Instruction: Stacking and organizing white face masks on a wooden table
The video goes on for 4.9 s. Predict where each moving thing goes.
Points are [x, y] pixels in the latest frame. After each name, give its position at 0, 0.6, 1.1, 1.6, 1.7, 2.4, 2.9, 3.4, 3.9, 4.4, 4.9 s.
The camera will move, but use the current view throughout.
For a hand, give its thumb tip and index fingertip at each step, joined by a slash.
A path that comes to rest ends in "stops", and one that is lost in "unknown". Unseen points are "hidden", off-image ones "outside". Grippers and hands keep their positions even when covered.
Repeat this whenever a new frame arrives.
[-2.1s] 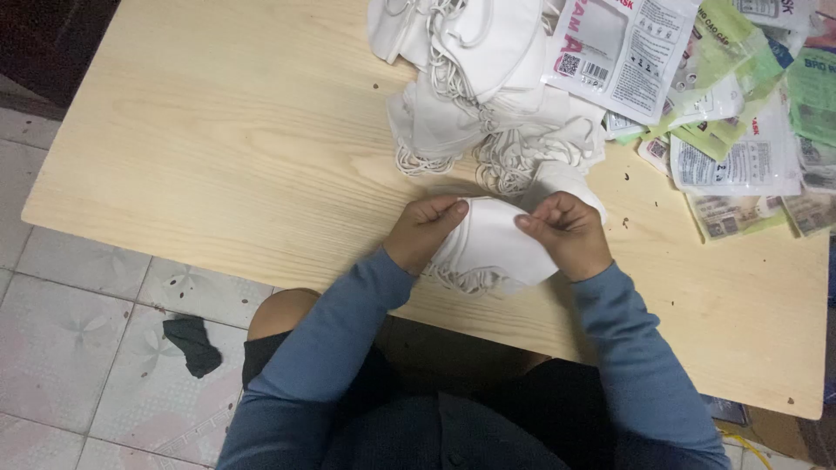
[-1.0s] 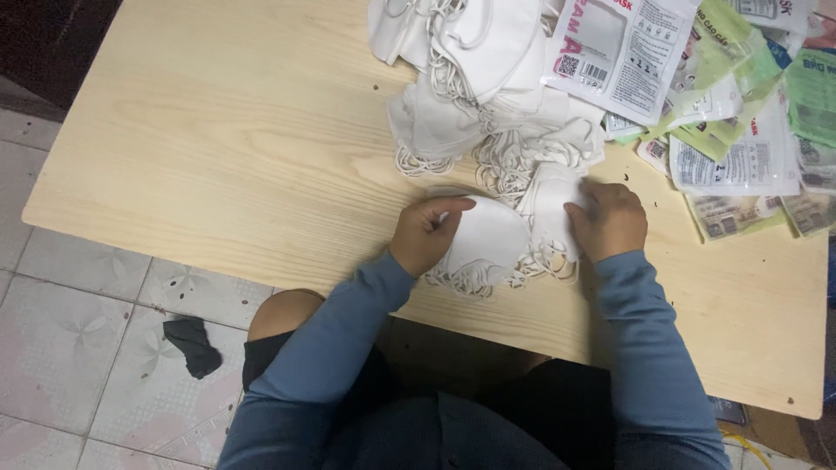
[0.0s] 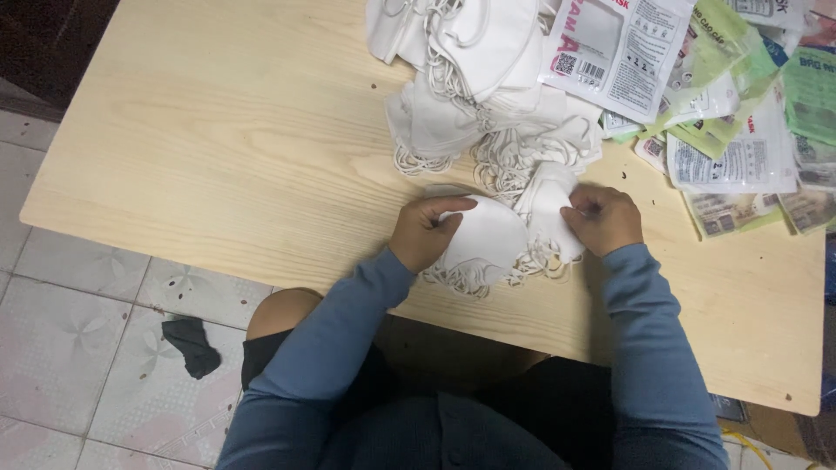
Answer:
stack of white face masks: [481, 240] [466, 243] [485, 242] [475, 232] [476, 233] [473, 240] [496, 239] [488, 241] [502, 242] [500, 246] [489, 253]
white face mask: [554, 211] [524, 246] hidden hidden hidden hidden hidden hidden hidden hidden hidden
white face mask: hidden [555, 193] [555, 193] [559, 214] [560, 212] [512, 249] hidden hidden hidden hidden hidden
white face mask: hidden hidden hidden hidden hidden [562, 187] [554, 199] [574, 200] [541, 241] [515, 247] [499, 253]
left hand: [457, 214]/[473, 202] [473, 207]/[478, 200] [465, 205]/[469, 208] [451, 192]/[455, 194] [449, 191]/[454, 191] [474, 205]/[484, 198] [458, 201]/[467, 194] [462, 202]/[466, 206] [477, 200]/[487, 201] [461, 206]/[469, 203] [468, 209]/[473, 207]
right hand: [564, 211]/[572, 203] [530, 232]/[541, 216] [556, 198]/[575, 180] [568, 207]/[584, 200] [581, 193]/[595, 188] [514, 226]/[524, 222] [553, 208]/[582, 176] [597, 186]/[603, 186] [552, 209]/[557, 193] [527, 218]/[534, 196] [501, 233]/[512, 210]

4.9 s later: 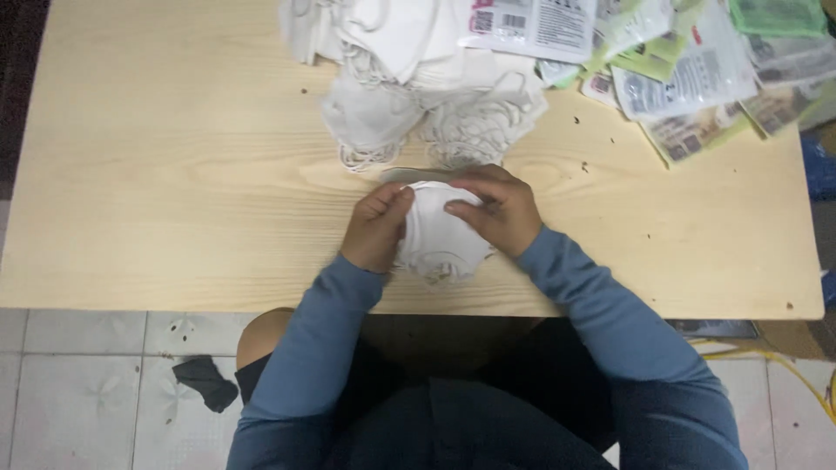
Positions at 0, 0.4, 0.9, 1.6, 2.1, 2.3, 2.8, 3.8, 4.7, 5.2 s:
stack of white face masks: [441, 228] [439, 231] [425, 225] [410, 191] [406, 189] [416, 193] [419, 196] [436, 208] [446, 208] [448, 211]
white face mask: [447, 227] [444, 231] [480, 234] hidden hidden hidden hidden hidden hidden hidden
small bunch of white face masks: hidden hidden hidden [464, 209] [476, 208] [514, 193] [518, 198] [524, 188] stops
left hand: [412, 190]/[417, 186] [412, 195]/[422, 196] [404, 187]/[419, 188] [352, 168]/[362, 163] [351, 160]/[360, 157] [365, 170]/[371, 149] [370, 172]/[377, 154] [394, 181]/[403, 170] [396, 178]/[406, 171] [403, 179]/[414, 172]
right hand: [447, 207]/[451, 181] [451, 209]/[449, 189] [479, 199]/[487, 185] [488, 182]/[502, 158] [493, 199]/[505, 169] [549, 184]/[551, 157] [532, 192]/[533, 136] [586, 136]/[611, 129] [530, 149]/[541, 144] [563, 169]/[591, 129]

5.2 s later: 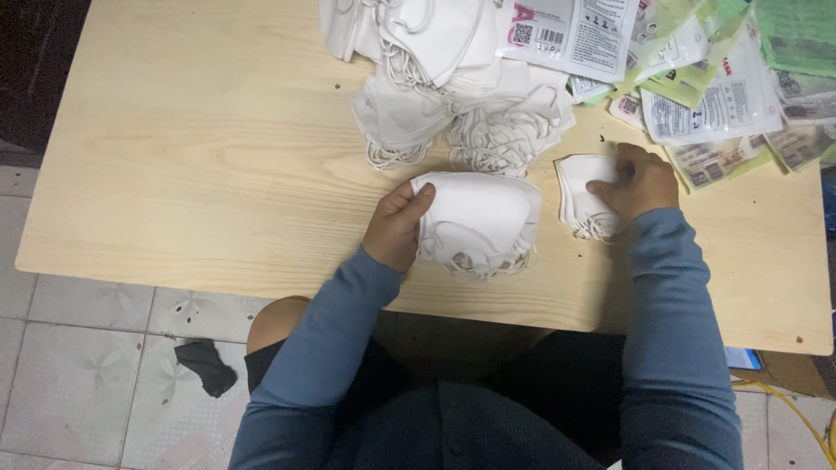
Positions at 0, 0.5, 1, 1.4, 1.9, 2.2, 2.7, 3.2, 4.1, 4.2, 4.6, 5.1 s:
stack of white face masks: [475, 217] [471, 216] [461, 217] [453, 224] [468, 212] [461, 215] [459, 214] [455, 229] [450, 217] [451, 218] [443, 224] [461, 231]
white face mask: [590, 188] [588, 187] [519, 219] [461, 224] hidden hidden hidden hidden hidden hidden hidden hidden
white face mask: hidden hidden [584, 188] [584, 188] [584, 188] [576, 191] [546, 207] [444, 225] hidden hidden hidden hidden
white face mask: hidden hidden hidden hidden hidden hidden hidden [580, 195] [573, 194] [580, 181] [484, 238] [471, 234]
left hand: [434, 181]/[444, 175] [429, 182]/[438, 180] [430, 183]/[442, 175] [432, 183]/[451, 178] [424, 184]/[432, 168] [422, 190]/[400, 144] [432, 189]/[437, 178] [446, 197]/[447, 188] [411, 180]/[411, 186] [417, 186]/[413, 180] [429, 188]/[446, 184] [445, 201]/[459, 198]
right hand: [586, 186]/[617, 149] [600, 183]/[602, 175] [533, 203]/[531, 198] [475, 217]/[484, 211] [576, 175]/[599, 165] [602, 196]/[603, 188] [579, 192]/[583, 181] [480, 221]/[482, 207] [579, 186]/[590, 175] [592, 167]/[605, 169] [476, 234]/[486, 201] [456, 230]/[474, 198]

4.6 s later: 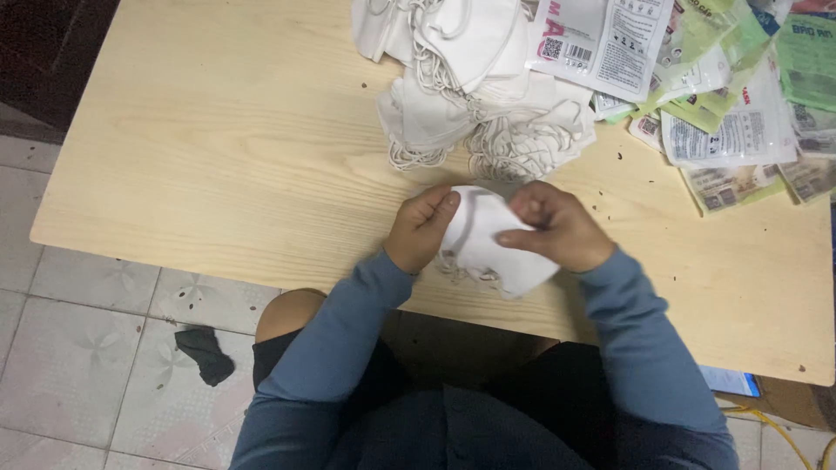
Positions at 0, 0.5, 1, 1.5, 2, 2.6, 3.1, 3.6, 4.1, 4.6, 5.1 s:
stack of white face masks: [462, 227] [480, 235] [449, 191] [446, 191] [468, 216] [452, 201] [408, 167] [456, 206] [458, 215] [474, 221] [472, 221]
thick bunch of white face masks: [526, 227] [521, 227] [516, 227] [574, 223] stops
white face mask: hidden hidden hidden hidden [576, 201] [458, 200] hidden hidden hidden hidden hidden
white face mask: hidden hidden hidden [472, 238] hidden hidden [462, 226] [580, 199] [520, 224] hidden hidden
left hand: [452, 190]/[469, 188] [467, 204]/[481, 203] [399, 155]/[414, 157] [401, 162]/[415, 162] [446, 188]/[457, 191] [413, 170]/[423, 170] [362, 155]/[376, 146] [425, 177]/[439, 174] [445, 185]/[461, 188] [450, 192]/[464, 191] [444, 188]/[458, 186]
right hand: [494, 240]/[506, 207] [473, 234]/[493, 204] [517, 221]/[542, 184] [598, 211]/[613, 185] [608, 181]/[616, 180] [493, 207]/[501, 198] [466, 231]/[479, 197] [600, 208]/[610, 176] [547, 212]/[547, 207] [564, 195]/[570, 180] [573, 204]/[595, 176]

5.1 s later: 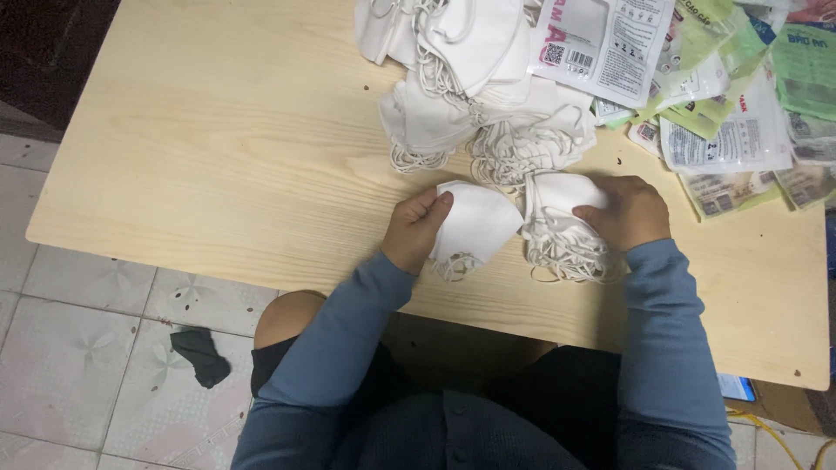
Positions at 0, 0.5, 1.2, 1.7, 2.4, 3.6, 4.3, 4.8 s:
stack of white face masks: [473, 225] [462, 225] [483, 227] [498, 217] [490, 221] [508, 257] [490, 240] [485, 235]
white face mask: [570, 201] [518, 236] hidden hidden hidden hidden hidden hidden
white face mask: hidden hidden [565, 198] [574, 194] [615, 232] [534, 253] hidden hidden
white face mask: hidden hidden hidden hidden hidden [591, 209] [562, 205] [582, 216]
left hand: [446, 192]/[460, 189] [444, 200]/[459, 204] [450, 196]/[463, 189] [468, 178]/[482, 181] [460, 189]/[473, 183] [499, 215]/[504, 208] [455, 212]/[457, 184] [456, 212]/[468, 205]
right hand: [572, 209]/[595, 181] [533, 213]/[546, 202] [562, 209]/[585, 175] [577, 201]/[599, 169] [651, 211]/[657, 206] [549, 230]/[552, 220] [562, 221]/[589, 184] [600, 213]/[615, 206]

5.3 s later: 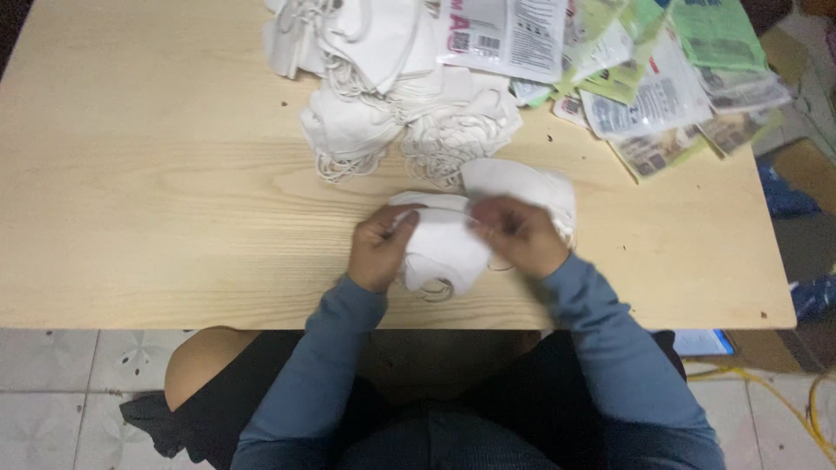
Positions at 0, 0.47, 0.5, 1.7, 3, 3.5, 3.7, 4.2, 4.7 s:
stack of white face masks: [439, 238] [437, 242] [438, 242] [466, 252] [444, 244] [448, 246] [445, 248] [415, 232] [415, 250]
thick bunch of white face masks: [525, 196] [525, 196] [525, 196] [525, 196] [525, 196] [525, 196] [525, 196] [525, 196] [500, 211]
left hand: [412, 209]/[417, 200] [405, 210]/[411, 202] [405, 211]/[410, 202] [435, 227]/[440, 214] [422, 219]/[421, 214] [427, 220]/[427, 213] [421, 223]/[423, 216] [378, 200]/[382, 184] [378, 217]/[394, 208]
right hand: [472, 227]/[474, 210] [506, 195]/[529, 156] [504, 196]/[526, 157] [650, 291]/[659, 279] [717, 349]/[725, 352] [720, 357]/[724, 357] [741, 345]/[735, 354] [739, 226]/[738, 227] [500, 203]/[505, 166]

